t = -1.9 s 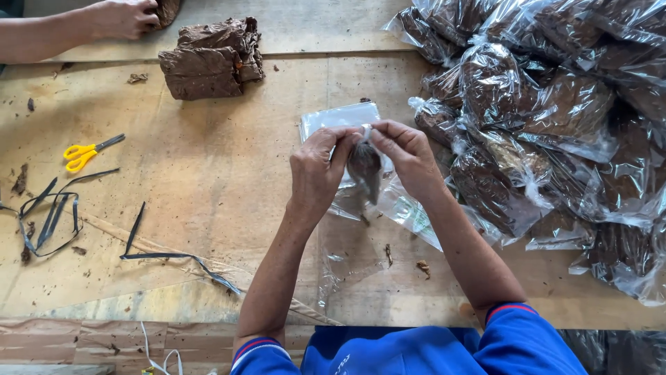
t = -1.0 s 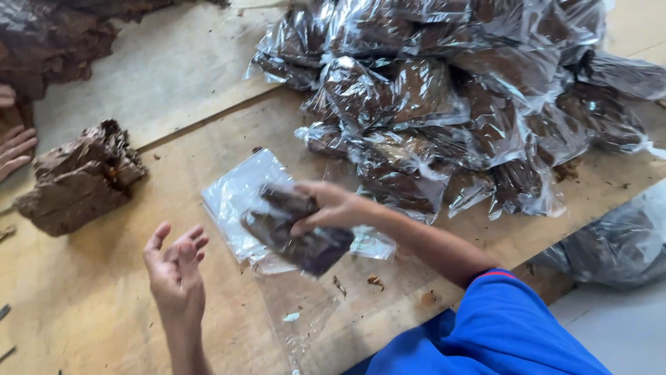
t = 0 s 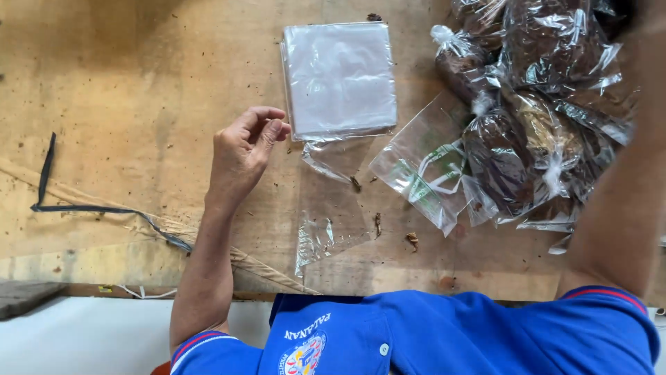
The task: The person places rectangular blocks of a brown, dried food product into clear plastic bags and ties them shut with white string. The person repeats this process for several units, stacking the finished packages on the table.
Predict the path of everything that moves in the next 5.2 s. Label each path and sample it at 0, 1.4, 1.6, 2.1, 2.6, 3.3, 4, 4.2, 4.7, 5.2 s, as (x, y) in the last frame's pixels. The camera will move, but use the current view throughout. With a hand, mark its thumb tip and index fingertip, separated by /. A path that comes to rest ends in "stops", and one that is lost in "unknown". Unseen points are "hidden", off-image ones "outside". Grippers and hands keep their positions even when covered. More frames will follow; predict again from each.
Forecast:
clear plastic bag: (333, 208) (320, 183) (305, 179) (292, 146) (297, 170) (281, 163) (326, 100) (313, 108) (296, 145) (298, 153)
left hand: (278, 121)/(285, 117) (299, 160)/(301, 164) (261, 123)/(278, 123) (236, 134)/(245, 129) (250, 134)/(261, 130) (232, 128)/(244, 128) (345, 161)/(347, 161) (344, 166)/(347, 160) (327, 143)/(315, 147) (301, 140)/(293, 144)
right hand: (528, 37)/(532, 15) (367, 172)/(358, 97) (356, 165)/(346, 94) (362, 129)/(348, 84) (395, 87)/(393, 82) (398, 86)/(397, 100) (346, 162)/(355, 155) (353, 163)/(354, 162) (372, 123)/(367, 119) (363, 165)/(370, 140)

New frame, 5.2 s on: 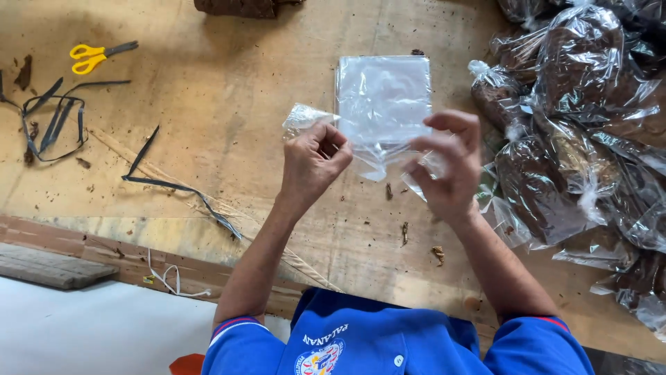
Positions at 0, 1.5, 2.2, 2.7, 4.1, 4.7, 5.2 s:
clear plastic bag: (349, 146) (417, 162) (444, 163) (493, 135) (407, 99) (363, 87) (372, 91)
flat folded brown leaf block: hidden hidden outside (280, 9) (329, 102) (350, 158) (355, 171)
thick ragged brown leaf block: outside outside outside (257, 51) (256, 129) stops
wrinkled brown leaf block: (237, 6) (237, 6) outside (211, 88) (210, 170) stops
left hand: (351, 143)/(343, 145) (332, 97)/(332, 91) outside (306, 86)/(305, 49) (299, 101)/(290, 87) (348, 172)/(337, 107) (324, 190)/(338, 190)
right hand: (404, 162)/(412, 142) (430, 159)/(439, 154) (460, 166)/(461, 156) (502, 138)/(523, 139) (365, 142)/(379, 101) (365, 161)/(363, 150) (373, 156)/(368, 152)

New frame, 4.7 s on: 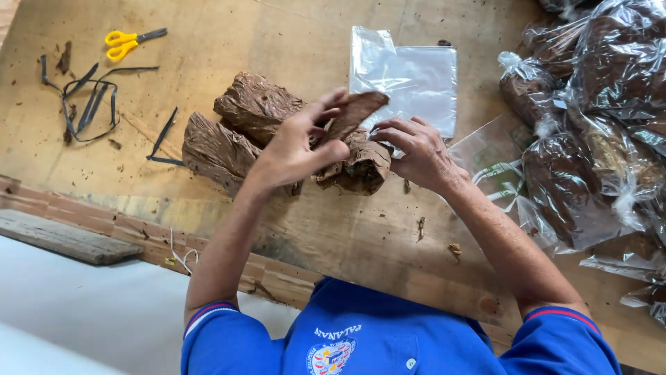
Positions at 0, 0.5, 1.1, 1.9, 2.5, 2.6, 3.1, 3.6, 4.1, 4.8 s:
clear plastic bag: (375, 78) (384, 82) (392, 80) (395, 106) (396, 122) (394, 133) (373, 128) (359, 141) (357, 149) (394, 148)
flat folded brown leaf block: (354, 146) (357, 158) (315, 166) (300, 233) (311, 235) (313, 233) (349, 216) (347, 209) (360, 190) (396, 189)
left hand: (352, 159)/(345, 96) (328, 177)/(342, 178) (299, 188)/(304, 147) (272, 260)/(261, 237) (306, 242)/(294, 222) (312, 252)/(307, 207) (342, 217)/(341, 177) (347, 201)/(343, 172) (360, 185)/(339, 151) (366, 181)/(340, 168)
right hand: (374, 153)/(373, 142) (382, 148)/(377, 143) (404, 122)/(406, 107) (392, 129)/(399, 116) (416, 149)/(385, 148) (421, 153)/(384, 141) (388, 180)/(346, 153) (371, 198)/(335, 187) (382, 212)/(373, 214) (413, 180)/(415, 173)

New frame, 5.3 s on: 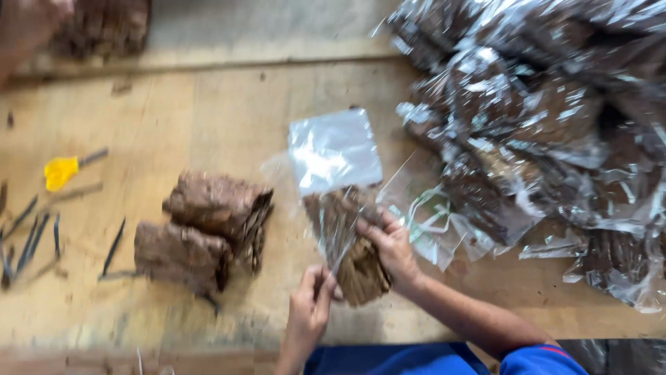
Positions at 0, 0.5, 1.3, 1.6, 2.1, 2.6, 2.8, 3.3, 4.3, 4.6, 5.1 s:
clear plastic bag: (333, 214) (356, 222) (365, 213) (395, 209) (375, 222) (371, 190) (369, 190) (360, 186) (336, 164) (365, 196) (362, 177)
flat folded brown leaf block: (349, 242) (358, 249) (360, 226) (388, 228) (356, 218) (364, 155) (361, 152) (354, 145) (327, 143) (361, 195) (358, 183)
right hand: (359, 224)/(357, 208) (386, 246)/(384, 228) (381, 253)/(388, 250) (370, 280)/(381, 276) (359, 215)/(369, 208) (398, 108)/(397, 108) (401, 110)/(402, 109) (389, 118)/(394, 122) (368, 104)/(372, 110) (365, 142)/(375, 147) (400, 74)/(403, 65)

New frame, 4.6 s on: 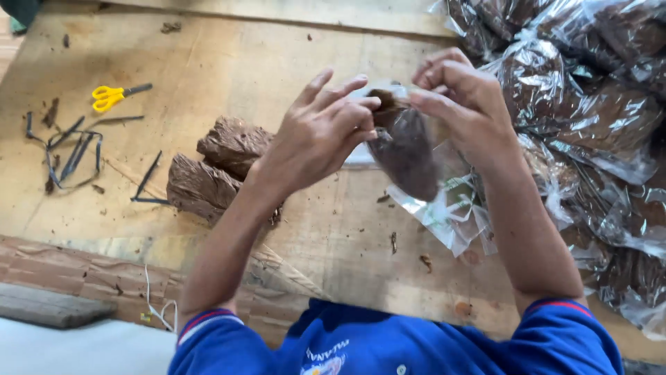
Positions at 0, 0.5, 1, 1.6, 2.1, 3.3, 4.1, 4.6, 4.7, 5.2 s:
clear plastic bag: (406, 146) (411, 121) (394, 134) (395, 162) (368, 160) (369, 161) (399, 172) (407, 196) (404, 202) (394, 192)
flat folded brown leaf block: (403, 144) (406, 126) (383, 150) (376, 180) (365, 173) (370, 172) (394, 182) (404, 199) (402, 203) (391, 197)
left hand: (375, 135)/(368, 121) (385, 89)/(372, 80) (388, 70)/(378, 80) (430, 95)/(421, 91) unknown
right hand: (416, 94)/(426, 98) (471, 21)/(477, 11) (489, 19)/(494, 8) (508, 48)/(499, 32) (386, 115)/(396, 110) (382, 147)/(406, 113) (446, 156)/(425, 100) (404, 173)/(398, 153) (396, 175)/(388, 163) (407, 137)/(395, 153)

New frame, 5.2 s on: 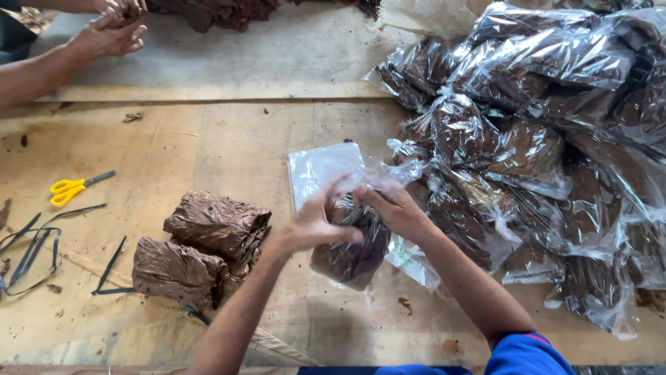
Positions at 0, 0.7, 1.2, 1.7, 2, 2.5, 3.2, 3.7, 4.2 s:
clear plastic bag: (354, 240) (351, 265) (343, 266) (346, 314) (355, 319) (338, 329) (327, 220) (346, 322) (348, 196)
flat folded brown leaf block: (352, 245) (350, 268) (343, 271) (347, 319) (356, 322) (338, 332) (327, 216) (346, 327) (348, 200)
left hand: (365, 244)/(353, 179) (368, 240)/(358, 229) (355, 245)/(342, 184) (347, 238)/(354, 249) (337, 274)/(342, 279) (331, 270)/(333, 274) (316, 260)/(309, 266) (370, 262)/(375, 233) (330, 161)/(336, 154)
right hand: (356, 189)/(350, 203) (358, 203)/(344, 188) (345, 218)/(339, 226) (328, 283)/(323, 286) (337, 281)/(340, 296) (341, 351)/(324, 345) (338, 228)/(334, 217) (378, 284)/(363, 299) (341, 164)/(343, 152)

